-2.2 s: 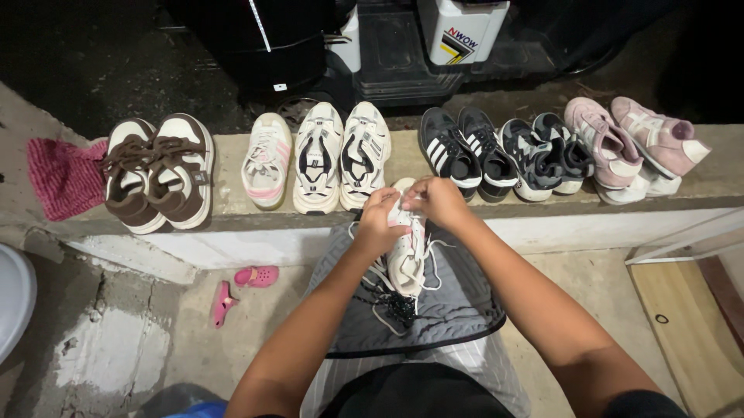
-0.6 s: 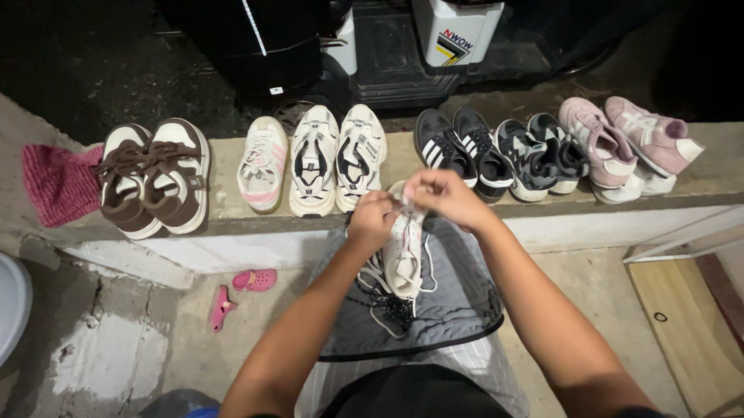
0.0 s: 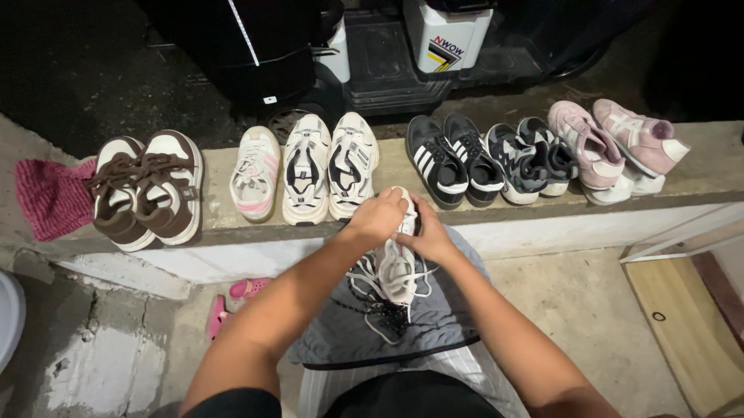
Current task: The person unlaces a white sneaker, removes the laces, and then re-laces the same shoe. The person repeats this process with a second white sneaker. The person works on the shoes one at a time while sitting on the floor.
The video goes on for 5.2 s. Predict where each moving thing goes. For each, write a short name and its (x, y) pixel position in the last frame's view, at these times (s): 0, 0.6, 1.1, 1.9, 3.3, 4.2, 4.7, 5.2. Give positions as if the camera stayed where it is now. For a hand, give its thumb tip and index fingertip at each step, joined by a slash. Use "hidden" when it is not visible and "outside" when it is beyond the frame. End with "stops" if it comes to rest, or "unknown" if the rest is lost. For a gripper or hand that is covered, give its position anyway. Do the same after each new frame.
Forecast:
white shoelace: (403, 221) (397, 150) (405, 176) (393, 160) (389, 212) (378, 198) (394, 216) (375, 246)
left hand: (390, 227)/(397, 210) (397, 111)/(394, 107) (391, 166)/(397, 160) (396, 123)/(398, 141) (382, 215)/(380, 210) (369, 204)/(376, 199) (400, 214)/(397, 206) (380, 261)/(386, 256)
right hand: (393, 237)/(413, 193) (392, 235)/(410, 195) (415, 167)/(406, 178) (397, 194)/(387, 188) (407, 219)/(409, 213) (396, 235)/(401, 205) (400, 216)/(400, 209) (404, 264)/(409, 219)

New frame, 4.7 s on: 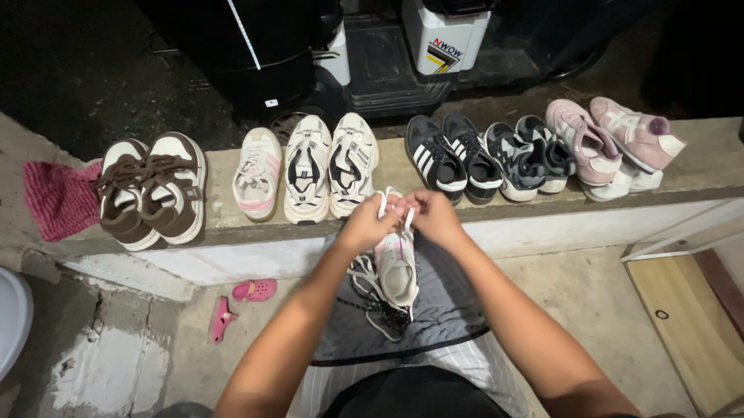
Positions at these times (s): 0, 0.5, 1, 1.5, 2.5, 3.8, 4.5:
white sneaker with pink stripes: (395, 255) (393, 243) (396, 238) (399, 185) (390, 169) (389, 151) (389, 151)
white sneaker with pink stripes: (257, 173) (257, 173) (257, 173) (257, 173) (257, 173) (233, 162) (241, 169)
white shoelace: (395, 212) (376, 242) (372, 252) (393, 260) (388, 274) hidden hidden
left hand: (401, 210)/(398, 202) (381, 257)/(387, 252) (367, 260)/(374, 261) (385, 269)/(382, 251) (383, 200)/(380, 173) (267, 166)/(257, 147) (231, 187)/(224, 172)
right hand: (401, 213)/(401, 206) (405, 260)/(410, 216) (416, 251)/(398, 213) (427, 207)/(404, 161) (408, 182)/(408, 152) (295, 168)/(285, 138) (252, 193)/(256, 167)

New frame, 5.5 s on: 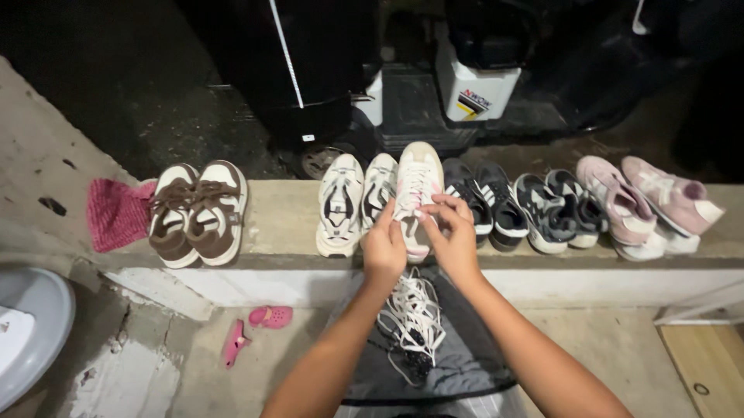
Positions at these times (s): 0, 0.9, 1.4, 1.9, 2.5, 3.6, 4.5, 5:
white sneaker with pink stripes: (417, 195) (429, 271) (434, 279) stops
white shoelace: (414, 189) (427, 272) (432, 283) (434, 287) (434, 288) (433, 284) (435, 276) (434, 275)
left hand: (395, 222)/(391, 200) (407, 309)/(405, 283) (419, 310)/(417, 295) (425, 297)/(423, 293) (431, 303)/(426, 297) (424, 294)/(422, 293) (430, 282)/(421, 283) (396, 252)/(399, 257)
right hand: (422, 218)/(422, 210) (434, 307)/(434, 298) (439, 307)/(440, 300) (445, 300)/(445, 294) (447, 301)/(445, 293) (447, 294)/(448, 285) (452, 281)/(447, 280) (490, 265)/(484, 264)

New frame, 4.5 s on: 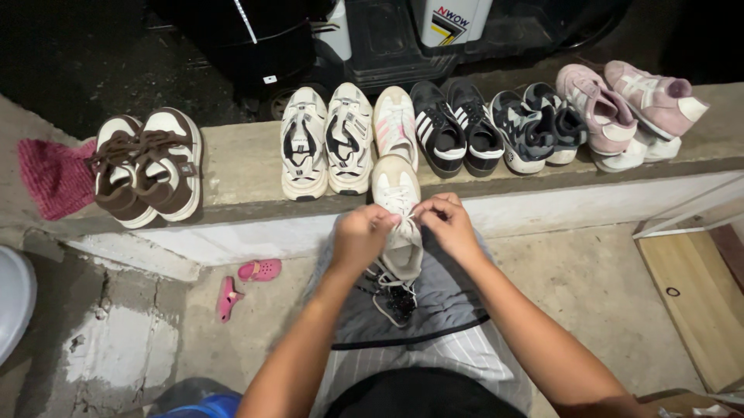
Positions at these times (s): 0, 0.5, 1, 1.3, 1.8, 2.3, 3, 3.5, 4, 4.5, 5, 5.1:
left hand: (396, 217)/(389, 220) (359, 190)/(364, 195) (404, 247)/(398, 228) (390, 244)/(392, 232) (358, 215)/(352, 210) (400, 239)/(397, 227) (397, 233)/(394, 234) (402, 230)/(405, 224) (405, 245)/(402, 240) (409, 224)/(410, 230) (401, 243)/(374, 199) (394, 229)/(371, 193)
right hand: (423, 216)/(418, 215) (461, 197)/(455, 196) (416, 228)/(413, 226) (412, 260)/(410, 241) (448, 210)/(451, 199) (407, 239)/(418, 223) (415, 239)/(422, 231) (416, 241)/(422, 232) (419, 246)/(420, 233) (413, 239)/(413, 226) (408, 233)/(412, 230) (413, 221)/(416, 218)

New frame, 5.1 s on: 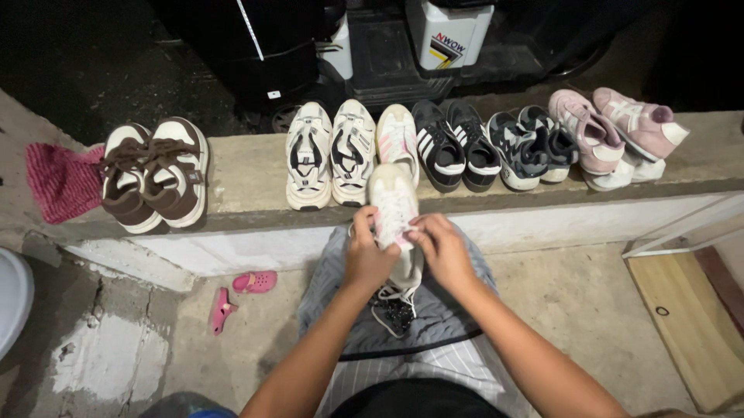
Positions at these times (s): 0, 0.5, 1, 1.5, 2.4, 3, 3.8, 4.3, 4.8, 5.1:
white sneaker with pink stripes: (394, 221) (396, 138) (388, 132) (390, 130) (394, 125) (389, 126) (407, 118) (394, 124) (394, 130) (397, 135)
white shoelace: (395, 218) (403, 129) (396, 121) (396, 123) (414, 121) (406, 152) (407, 118) (398, 132) (391, 124) (388, 129)
left hand: (395, 241)/(373, 206) (389, 165)/(374, 129) (377, 152)/(368, 118) (381, 150)/(372, 119) (387, 148)/(380, 112) (383, 145)/(373, 112) (407, 139)/(393, 113) (384, 141)/(377, 109) (390, 134)/(377, 121) (381, 138)/(369, 127)
right hand: (413, 234)/(417, 230) (430, 101)/(422, 115) (404, 145)/(402, 111) (408, 148)/(409, 124) (423, 140)/(428, 125) (420, 187)/(422, 185) (406, 141)/(407, 148) (403, 175)/(408, 164) (400, 131)/(405, 124) (403, 130)/(405, 128)

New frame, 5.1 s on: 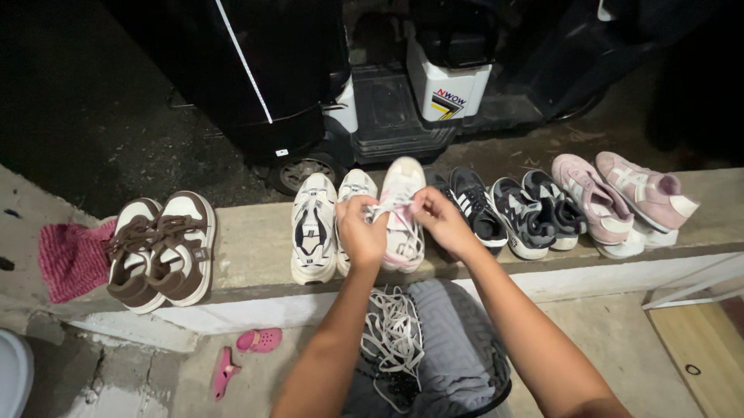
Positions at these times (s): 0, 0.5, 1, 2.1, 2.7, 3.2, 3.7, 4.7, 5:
left hand: (386, 214)/(374, 204) (384, 219)/(375, 203) (387, 216)/(382, 208) (383, 221)/(377, 215) (380, 234)/(380, 222) (377, 232)/(375, 220) (382, 230)/(379, 221) (379, 228)/(371, 223) (378, 227)/(372, 225)
right hand: (408, 208)/(410, 207) (404, 220)/(404, 220) (395, 218)/(408, 212) (401, 217)/(406, 211) (400, 202)/(400, 203) (413, 188)/(412, 204) (399, 227)/(398, 212) (408, 172)/(402, 179) (391, 198)/(393, 195)

